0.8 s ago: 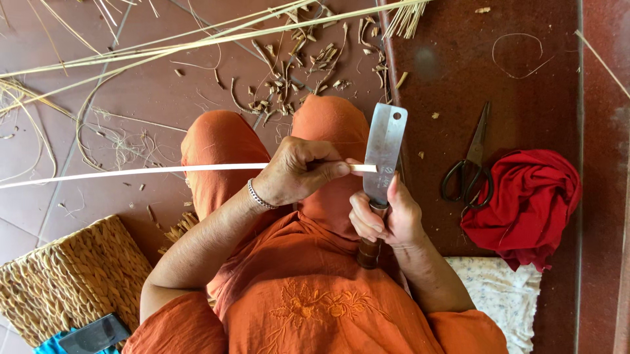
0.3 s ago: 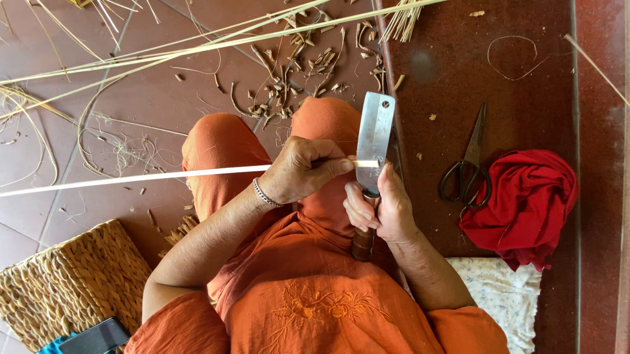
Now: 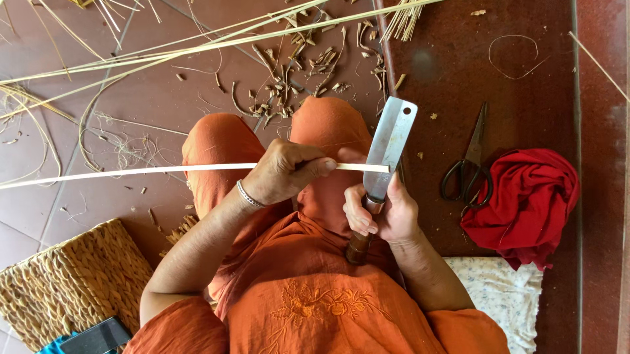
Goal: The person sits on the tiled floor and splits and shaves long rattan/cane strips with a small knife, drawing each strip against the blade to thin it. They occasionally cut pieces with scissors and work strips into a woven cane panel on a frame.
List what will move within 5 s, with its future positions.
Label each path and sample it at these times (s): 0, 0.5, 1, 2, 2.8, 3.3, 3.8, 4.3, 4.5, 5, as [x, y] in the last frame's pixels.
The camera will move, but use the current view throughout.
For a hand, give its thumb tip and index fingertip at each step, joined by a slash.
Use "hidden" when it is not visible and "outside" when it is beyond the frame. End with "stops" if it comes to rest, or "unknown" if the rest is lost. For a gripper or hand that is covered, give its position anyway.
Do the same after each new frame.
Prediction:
wooden-handled cleaver knife: [380, 175] [374, 171] [367, 173] [370, 143] [453, 116] [400, 130] [407, 118] [384, 118] [387, 114] [392, 105]
long pale cane strip: [197, 167] [204, 173] [202, 184] [187, 196] [256, 144] [330, 111] [365, 102] [348, 104] [351, 97] [371, 86]
left hand: [331, 165]/[329, 167] [345, 163]/[340, 163] [352, 162]/[343, 162] [380, 157]/[375, 151] outside unknown
right hand: [403, 174]/[345, 158] [396, 168]/[345, 162] [389, 162]/[350, 170] [395, 136]/[360, 148] [477, 100]/[435, 96] [436, 117]/[371, 99] [443, 99]/[384, 99] [413, 99]/[366, 135] [416, 96]/[381, 159] [422, 86]/[364, 103]

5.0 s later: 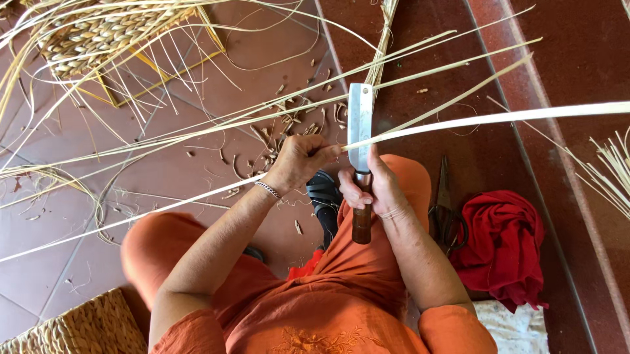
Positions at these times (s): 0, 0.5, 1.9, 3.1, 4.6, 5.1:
wooden-handled cleaver knife: [360, 160] [354, 163] [368, 159] [358, 146] [336, 161] [318, 166]
long pale cane strip: [345, 148] [327, 154] [274, 157] [314, 142] [295, 160] [296, 157]
left hand: [338, 150]/[328, 157] [316, 150]/[313, 132] [118, 92]/[147, 112] [300, 153]/[301, 146] [284, 165]/[284, 167] [292, 166]/[288, 169]
right hand: [379, 146]/[340, 161] [369, 147]/[344, 175] [380, 137]/[349, 146] [374, 128]/[333, 129] [352, 145]/[307, 150] [334, 151]/[296, 162]

